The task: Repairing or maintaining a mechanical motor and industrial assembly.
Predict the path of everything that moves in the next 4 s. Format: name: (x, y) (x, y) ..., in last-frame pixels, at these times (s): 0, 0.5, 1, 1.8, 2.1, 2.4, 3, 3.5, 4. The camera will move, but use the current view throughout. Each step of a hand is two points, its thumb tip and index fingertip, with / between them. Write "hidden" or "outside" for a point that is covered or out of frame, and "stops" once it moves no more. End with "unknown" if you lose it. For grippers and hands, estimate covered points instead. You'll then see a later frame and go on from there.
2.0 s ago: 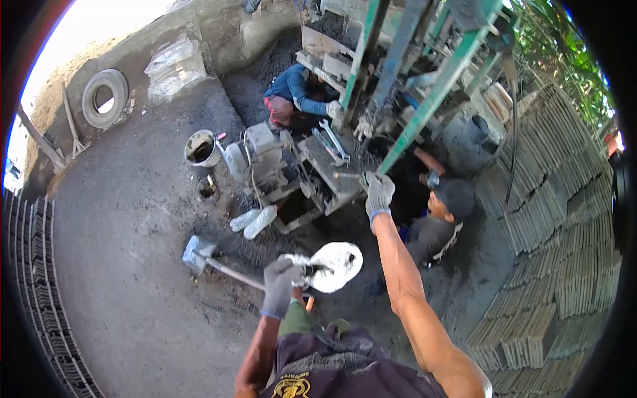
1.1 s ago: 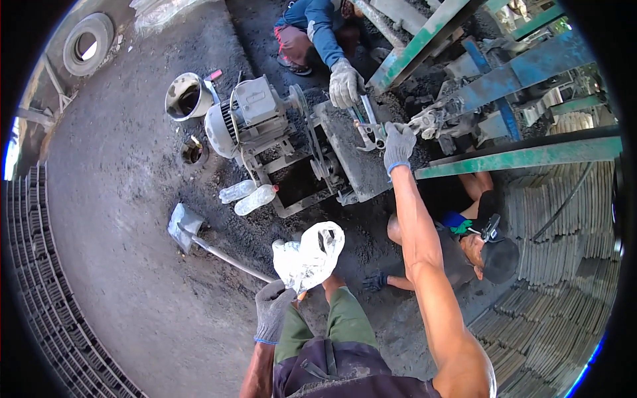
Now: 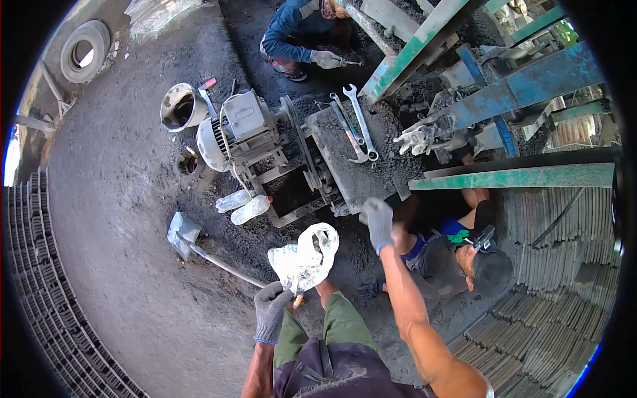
white plastic bag: (305, 259) (312, 263) (295, 271) (285, 266) (284, 264) (280, 264) (276, 267) stops
left hand: (288, 292)/(290, 293) (286, 291)/(284, 291) (277, 284)/(276, 286) (268, 266)/(266, 268) (275, 258)/(273, 257) (281, 252)/(280, 251) (276, 249)/(276, 251) stops
right hand: (368, 203)/(365, 208) (356, 277)/(354, 275) (313, 288)/(313, 287) (284, 281)/(285, 277) (284, 274)/(285, 265) (284, 279)/(285, 267) (288, 267)/(291, 261) (285, 268)/(288, 264) (279, 267)/(283, 262)

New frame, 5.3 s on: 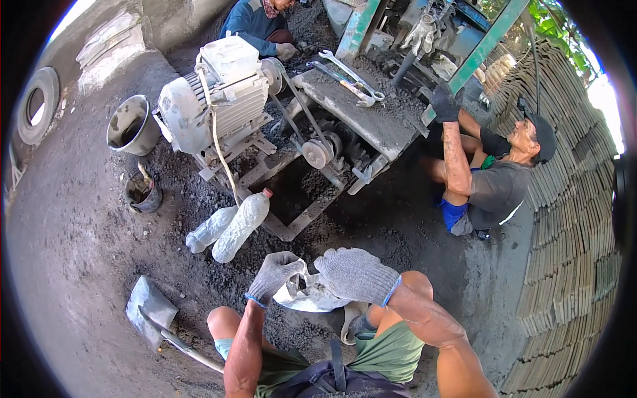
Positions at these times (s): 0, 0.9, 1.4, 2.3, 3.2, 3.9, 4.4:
left hand: (303, 264)/(301, 269) (305, 265)/(304, 271) (305, 263)/(304, 269) (289, 289)/(288, 297) (277, 285)/(279, 285) (285, 285)/(284, 281) (286, 289)/(285, 285)
right hand: (327, 279)/(329, 271) (329, 280)/(330, 272) (328, 279)/(331, 271) (334, 285)/(334, 275) (357, 273)/(354, 271) (335, 316)/(325, 303) (347, 337)/(339, 330)

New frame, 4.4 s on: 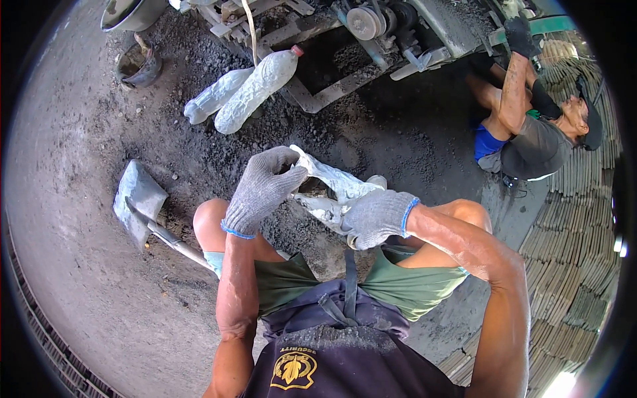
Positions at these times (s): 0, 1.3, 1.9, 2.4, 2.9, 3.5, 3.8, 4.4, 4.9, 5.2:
white plastic bag: (333, 189) (338, 172) (337, 185) (330, 188) (328, 189) (325, 187) (322, 191) (332, 191) (331, 182) (332, 182)
left hand: (305, 170)/(303, 165) (317, 179)/(315, 169) (307, 182)/(309, 173) (294, 180)/(295, 170) (287, 172)/(288, 162) (286, 175)/(287, 167) (285, 178)/(286, 169) (294, 175)/(295, 167) (296, 159)/(294, 156) (303, 158)/(297, 161)
right hand: (365, 245)/(354, 234) (354, 185)/(344, 172) (318, 213)/(315, 203) (307, 206)/(303, 194) (306, 193)/(304, 177) (291, 177)/(290, 157) (285, 177)/(290, 157) (301, 172)/(292, 152) (344, 179)/(329, 178) (349, 200)/(351, 195)

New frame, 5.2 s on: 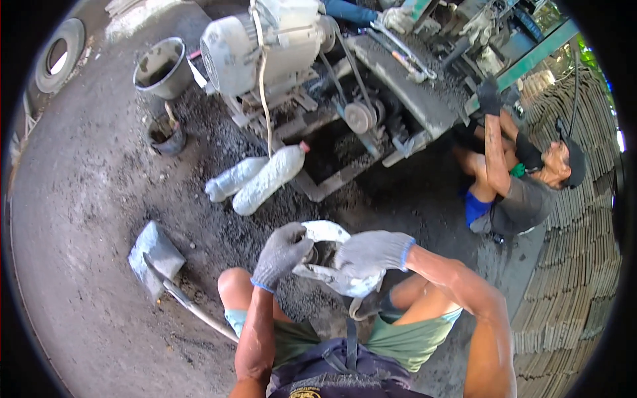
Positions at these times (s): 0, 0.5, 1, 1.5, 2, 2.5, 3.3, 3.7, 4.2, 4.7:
right hand: (349, 272)/(350, 269) (361, 251)/(364, 248) (371, 240)/(371, 238) (371, 234)/(373, 233) (372, 237)/(375, 233) (372, 232)/(374, 230) stops

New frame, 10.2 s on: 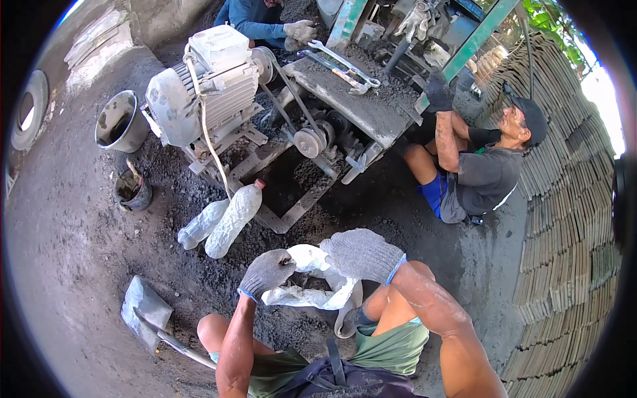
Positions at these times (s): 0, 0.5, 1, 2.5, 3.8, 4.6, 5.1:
left hand: (295, 266)/(288, 262) (293, 267)/(286, 266) (291, 259)/(283, 259) (279, 241)/(271, 233) (283, 244)/(276, 231) (288, 247)/(284, 242) (290, 254)/(285, 253)
right hand: (329, 261)/(331, 252) (331, 260)/(332, 250) (331, 260)/(332, 249) (329, 275)/(330, 271) (333, 276)/(332, 268) (327, 272)/(331, 266) (329, 272)/(329, 266)

